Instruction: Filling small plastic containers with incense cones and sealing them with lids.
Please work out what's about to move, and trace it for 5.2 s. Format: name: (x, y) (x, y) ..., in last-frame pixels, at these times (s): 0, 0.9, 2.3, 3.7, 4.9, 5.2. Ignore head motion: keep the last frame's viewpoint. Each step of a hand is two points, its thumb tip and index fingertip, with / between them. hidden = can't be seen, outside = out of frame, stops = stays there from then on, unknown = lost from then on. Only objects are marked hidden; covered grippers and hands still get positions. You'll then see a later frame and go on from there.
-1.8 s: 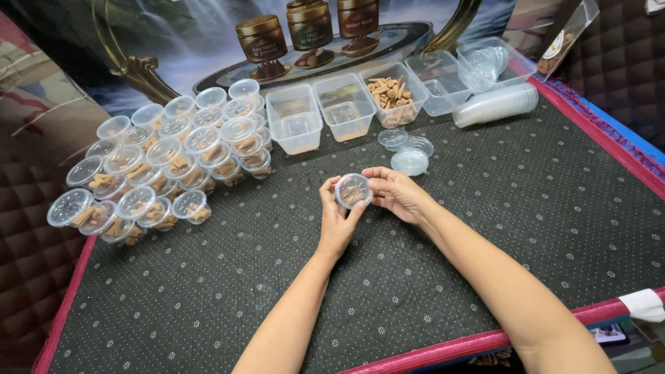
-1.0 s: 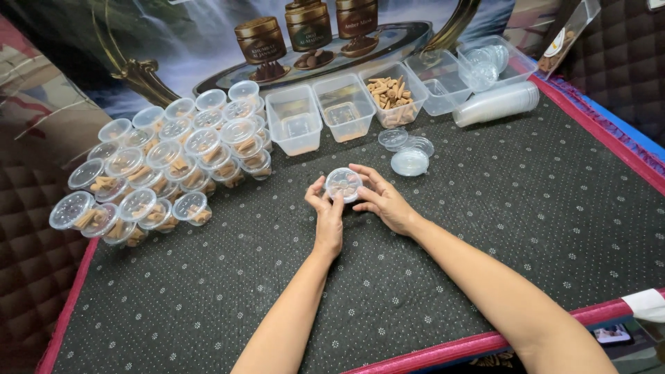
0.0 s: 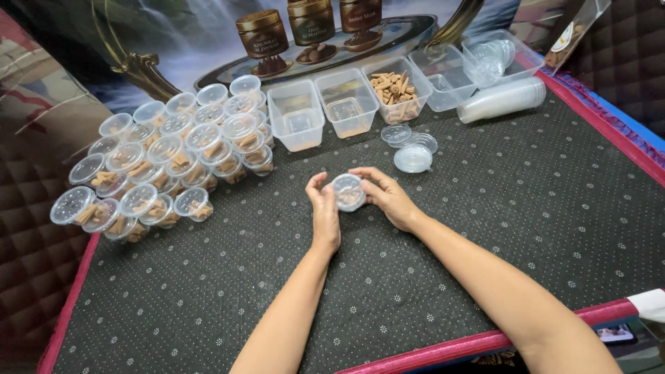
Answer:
lidded clear plastic cup of incense cones: (348, 192) (354, 199) (363, 204) (368, 192) (364, 204) (371, 192)
left hand: (329, 186)/(326, 176) (337, 187)/(335, 176) (346, 190)/(355, 184) (359, 196)/(350, 181) (346, 189)/(356, 183) (364, 196)/(351, 184)
right hand: (358, 181)/(348, 170) (359, 180)/(357, 177) (357, 186)/(359, 183) (373, 172)/(370, 173) (365, 177)/(360, 183) (377, 171)/(371, 175)

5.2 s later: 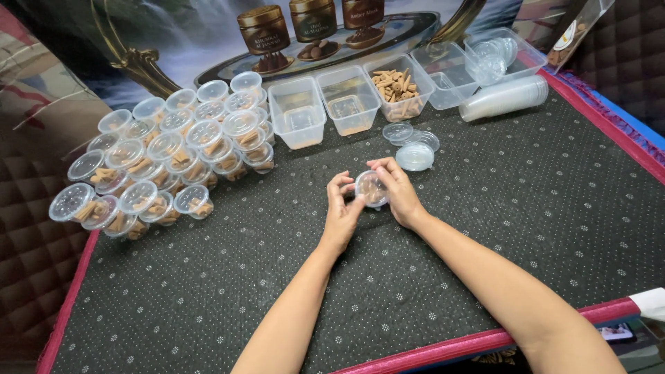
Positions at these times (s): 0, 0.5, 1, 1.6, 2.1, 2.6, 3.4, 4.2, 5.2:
lidded clear plastic cup of incense cones: (372, 189) (369, 192) (331, 183) (212, 181) (123, 191) stops
left hand: (364, 194)/(352, 182) (369, 199)/(342, 179) (320, 184)/(306, 184) (206, 200)/(198, 187) (131, 216)/(115, 208) (130, 217)/(110, 210) (301, 207)/(290, 196) (476, 132)/(480, 100) (393, 148)/(380, 121)
right hand: (377, 169)/(372, 172) (373, 171)/(366, 170) (342, 189)/(342, 176) (227, 183)/(231, 173) (142, 188)/(139, 176) (146, 197)/(140, 182) (391, 158)/(377, 161) (505, 123)/(496, 103) (475, 113)/(468, 99)

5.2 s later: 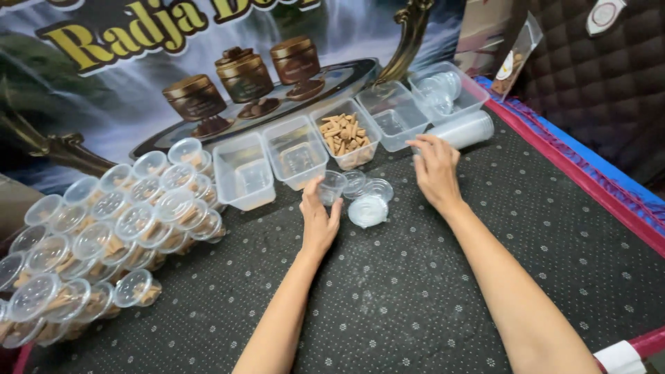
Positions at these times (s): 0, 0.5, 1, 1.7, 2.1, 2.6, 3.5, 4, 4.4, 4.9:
brown incense cone: hidden hidden hidden hidden hidden (335, 140) (329, 174) (326, 191) (327, 192) hidden
left hand: (339, 201)/(321, 177) (336, 206)/(316, 182) (338, 205)/(315, 181) (343, 207)/(321, 177) (338, 202)/(307, 177) (340, 205)/(313, 174) (340, 205)/(314, 171) (337, 203)/(310, 175) (338, 204)/(311, 176) (340, 206)/(315, 177)
right hand: (416, 157)/(408, 144) (352, 137)/(357, 140) (353, 135)/(353, 132) (334, 192)/(333, 191) (347, 143)/(346, 132) (338, 134)/(334, 132) (321, 174)/(321, 173) (351, 127)/(353, 126) (347, 130)/(354, 128) (332, 176)/(332, 174)

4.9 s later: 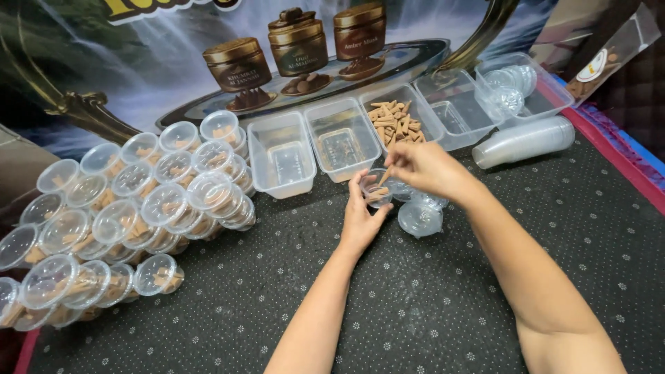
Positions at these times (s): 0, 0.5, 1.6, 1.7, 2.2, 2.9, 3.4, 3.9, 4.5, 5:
small clear plastic cup: (376, 189) (382, 194) (377, 186) (377, 186) (377, 186) (378, 186) (371, 186) (355, 216) (368, 301) (369, 299)
round clear plastic lid: (403, 180) (403, 180) (403, 180) (403, 180) (403, 180) (403, 180) (403, 180) (399, 182) (375, 293) (378, 298)
brown incense cone: (387, 175) (384, 191) (380, 190) hidden hidden hidden hidden hidden hidden hidden
brown incense cone: hidden hidden hidden hidden hidden (387, 144) (370, 188) (354, 216) hidden hidden
left hand: (391, 207)/(365, 171) (394, 210)/(378, 172) (389, 203)/(364, 169) (389, 203)/(365, 170) (389, 203)/(366, 169) (389, 202)/(365, 168) (388, 202)/(360, 170) (370, 229)/(338, 201) (378, 323)/(342, 263) (378, 316)/(366, 274)
right hand: (390, 175)/(389, 171) (392, 197)/(390, 193) (400, 122)/(403, 125) (397, 122)/(399, 124) (398, 127)/(392, 127) (390, 156)/(390, 149) (396, 180)/(399, 178) (402, 187)/(404, 187) (374, 260)/(366, 255) (370, 266)/(366, 261)

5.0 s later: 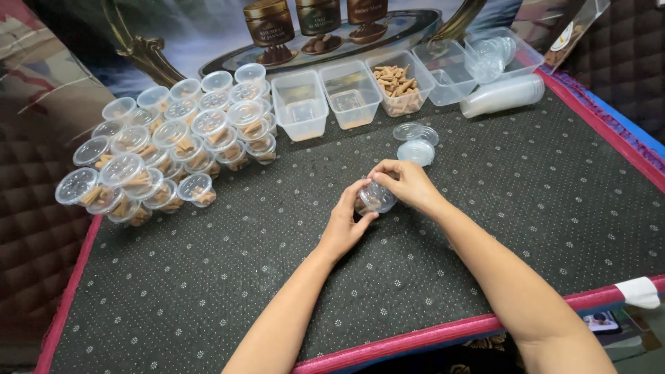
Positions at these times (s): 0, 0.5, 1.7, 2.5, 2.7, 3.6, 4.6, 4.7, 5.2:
small clear plastic cup: (371, 201) (358, 190) (361, 191) (350, 195) (351, 185) (354, 185) (362, 191) (362, 193) (366, 194)
round clear plastic lid: (378, 192) (360, 184) (363, 187) (351, 192) (352, 182) (355, 181) (362, 188) (363, 191) (367, 191)
left hand: (378, 215)/(369, 179) (364, 204)/(351, 175) (370, 202)/(351, 169) (341, 184)/(330, 170) (353, 193)/(332, 181) (349, 189)/(333, 174) (355, 193)/(341, 181) (352, 189)/(346, 182) (356, 191)/(352, 181)
right hand: (373, 176)/(369, 176) (371, 176)/(369, 176) (370, 178)/(369, 178) (360, 183)/(355, 165) (364, 177)/(356, 157) (364, 177)/(357, 162) (370, 176)/(366, 172) stops

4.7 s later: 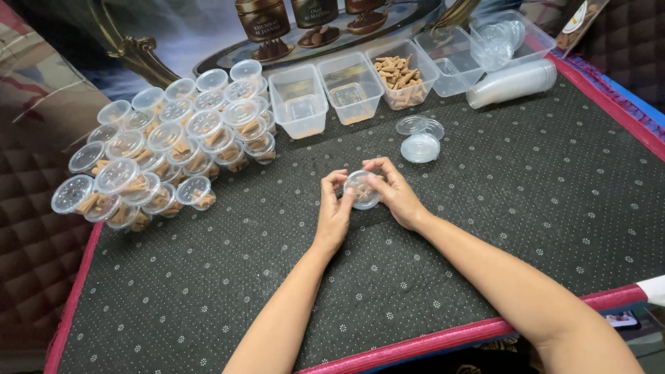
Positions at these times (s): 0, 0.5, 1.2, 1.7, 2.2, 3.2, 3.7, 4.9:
small clear plastic cup: (363, 191) (367, 192) (363, 201) (370, 194) (369, 194) (374, 192) (373, 192) (345, 185)
round clear plastic lid: (363, 189) (367, 190) (363, 199) (370, 193) (369, 193) (374, 190) (373, 190) (345, 182)
left hand: (351, 188)/(346, 180) (356, 189)/(352, 179) (348, 186)/(342, 171) (366, 195)/(345, 179) (363, 194)/(347, 179) (366, 197)/(354, 182) (368, 196)/(356, 184) (328, 182)/(323, 181)

